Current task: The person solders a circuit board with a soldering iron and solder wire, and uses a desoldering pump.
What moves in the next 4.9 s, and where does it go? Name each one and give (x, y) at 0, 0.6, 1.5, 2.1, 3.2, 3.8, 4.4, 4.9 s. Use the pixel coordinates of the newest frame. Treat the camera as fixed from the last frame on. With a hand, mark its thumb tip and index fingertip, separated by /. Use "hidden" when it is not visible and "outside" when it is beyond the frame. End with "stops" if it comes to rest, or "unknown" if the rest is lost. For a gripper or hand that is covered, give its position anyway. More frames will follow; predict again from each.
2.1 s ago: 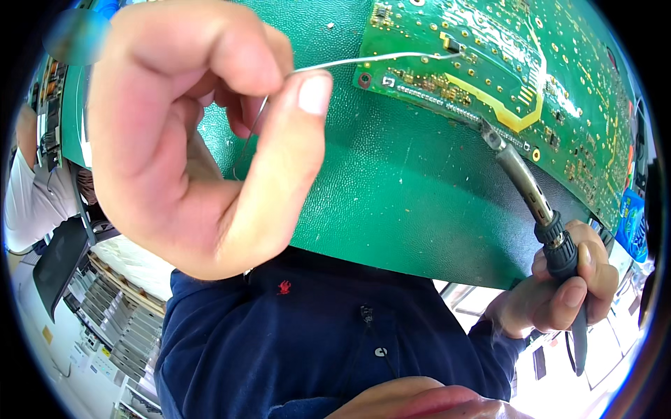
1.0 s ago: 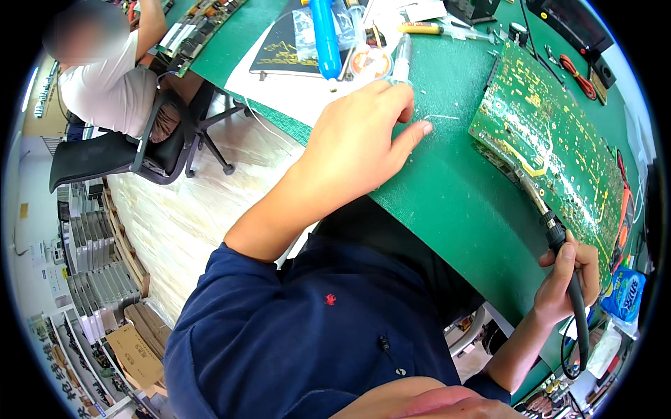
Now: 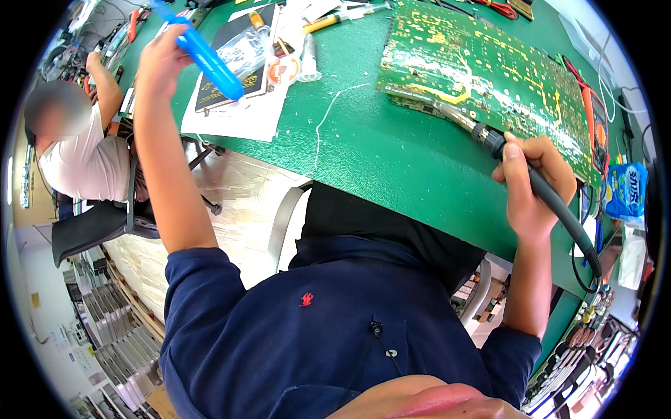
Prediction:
soldering iron with black handle: (493, 141) (494, 142) (497, 143) (499, 143) (563, 149) (562, 116) (582, 106) (447, 220)
blue desoldering pump: (195, 46) (254, 45) (321, 54) (335, 67) (261, 74) (159, 108) (308, 157) (376, 250)
left hand: (180, 26)/(188, 30) (206, 26)/outside outside (312, 2)/outside (183, 106)/(210, 65) (106, 137)/(124, 101) (326, 168)/(320, 142) (379, 231)/(392, 213)
right hand: (510, 144)/(510, 151) (515, 145)/(512, 145) (514, 143)/(511, 146) (515, 142)/(510, 144) (595, 167)/(571, 134) (589, 152)/(574, 112) (628, 166)/(577, 99) (527, 318)/(456, 235)

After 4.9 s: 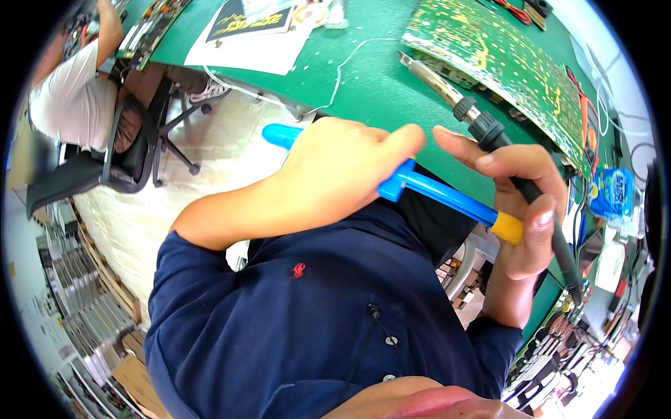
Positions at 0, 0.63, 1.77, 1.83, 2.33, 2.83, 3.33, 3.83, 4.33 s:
soldering iron with black handle: (486, 130) (411, 117) (572, 73) (573, 81) (563, 100) (558, 110) (536, 110) (526, 114) (525, 118)
silver solder wire: (340, 71) (340, 71) (340, 71) (340, 71) (383, 51) (360, 34) (438, 63) (445, 64) (453, 74)
blue desoldering pump: (393, 178) (315, 146) (298, 10) (309, 8) outside stops
left hand: (388, 169)/(406, 148) (392, 184)/(408, 168) outside outside (384, 49)/(390, 37) (365, 17)/(378, 13) (399, 35)/(430, 33) (404, 34)/(431, 26) (414, 46)/(437, 37)
right hand: (570, 212)/(485, 157) (451, 181)/(420, 151) (623, 130)/(568, 63) (623, 139)/(574, 72) (617, 173)/(569, 90) (605, 159)/(569, 97) (551, 121)/(549, 101) (555, 123)/(545, 113) (552, 128)/(542, 115)

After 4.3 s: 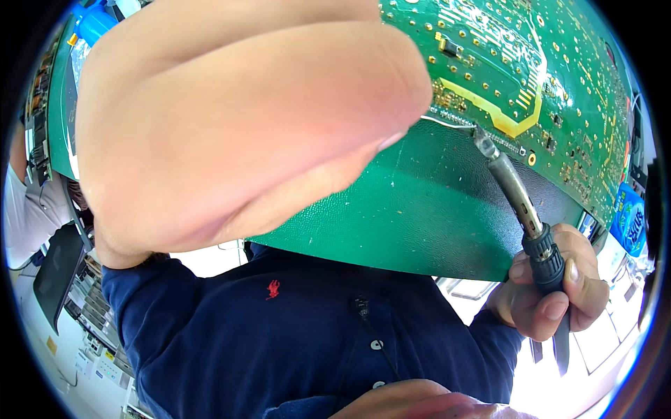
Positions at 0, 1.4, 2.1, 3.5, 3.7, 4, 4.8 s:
soldering iron with black handle: (542, 251) (543, 256) (539, 262) (536, 260) (536, 262) (537, 262) (544, 270)
silver solder wire: (430, 119) hidden (420, 113) (423, 116) (424, 116) (425, 115) (323, 86)
right hand: (561, 315)/(568, 268) (562, 323)/(567, 275) (554, 324)/(565, 276) (550, 323)/(562, 274) (551, 323)/(564, 276) (550, 324)/(561, 276) (552, 333)/(580, 279)

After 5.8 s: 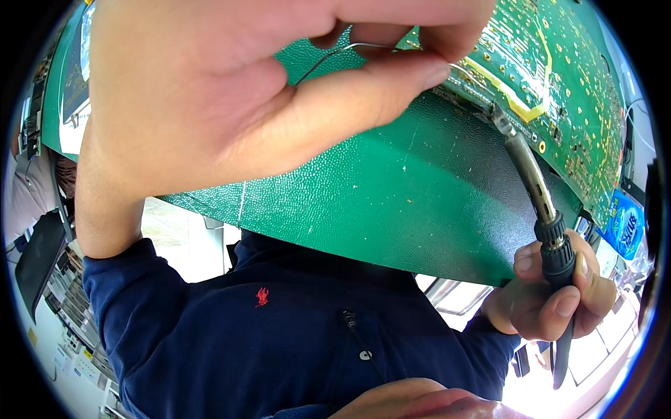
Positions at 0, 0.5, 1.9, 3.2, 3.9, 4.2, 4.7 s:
soldering iron with black handle: (556, 249) (558, 242) (551, 251) (545, 210) (545, 211) (545, 216) (548, 221)
silver solder wire: (354, 44) (353, 41) (305, 18) (227, 147) stops
left hand: (361, 86)/(401, 73) (387, 78)/(426, 72) (382, 13)/(427, 7) unknown
right hand: (572, 306)/(590, 258) (574, 300)/(585, 251) (566, 290)/(589, 252) (563, 236)/(564, 232) (561, 233)/(564, 227) (563, 234)/(563, 234) (561, 236)/(567, 232)

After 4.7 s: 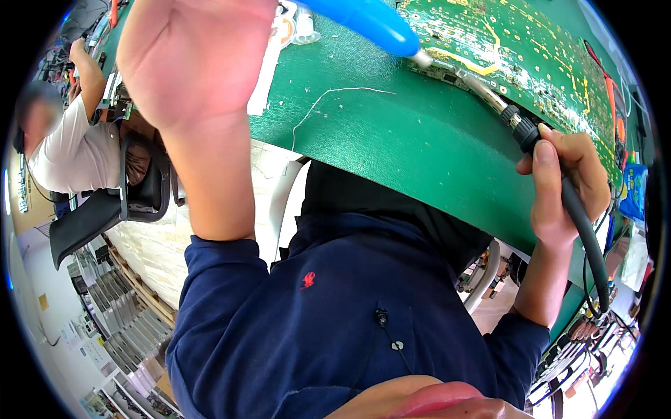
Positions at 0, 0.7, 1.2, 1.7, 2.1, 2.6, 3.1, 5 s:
soldering iron with black handle: (524, 132) (524, 132) (524, 131) (525, 131) (526, 129) (570, 124) (586, 115) (615, 115)
blue desoldering pump: (341, 10) (398, 25) (396, 26) (388, 23) (346, 6) (122, 65) (128, 99) outside
right hand: (541, 142)/(543, 136) (542, 140)/(545, 141) (541, 139)/(544, 142) (543, 139)/(544, 138) (547, 138)/(545, 136) (598, 154)/(584, 116) (615, 158)/(595, 104) (631, 220)/(607, 116)

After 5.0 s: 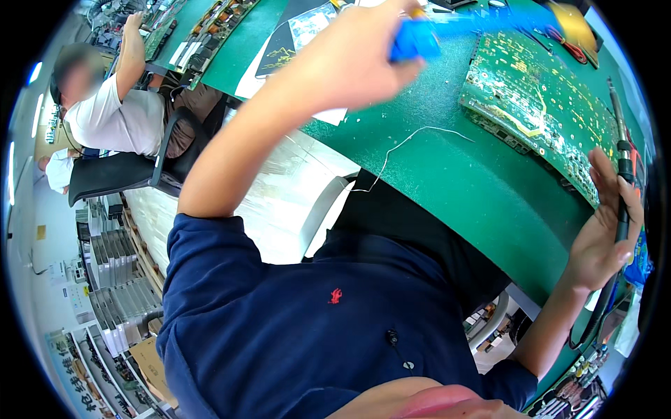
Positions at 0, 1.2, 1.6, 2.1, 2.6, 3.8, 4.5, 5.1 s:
soldering iron with black handle: (625, 170) (612, 185) (581, 191) (565, 188) (559, 191) (547, 192) stops
silver solder wire: (398, 146) (453, 142) (417, 136) (442, 107) (419, 104) (428, 107) (443, 115) (445, 117)
blue desoldering pump: (425, 36) (334, 26) stops
left hand: (420, 61)/(422, 28) (433, 141)/(449, 125) (430, 114)/(440, 103) (441, 73)/(452, 88) (435, 72)/(436, 73) (445, 95)/(459, 88) (450, 101)/(468, 96) (453, 100)/(470, 98)
right hand: (630, 257)/(620, 172) (627, 286)/(624, 171) (594, 253)/(598, 181) (560, 212)/(586, 190) (571, 207)/(580, 196) (554, 207)/(567, 199) (548, 221)/(566, 185) (549, 222)/(569, 192)

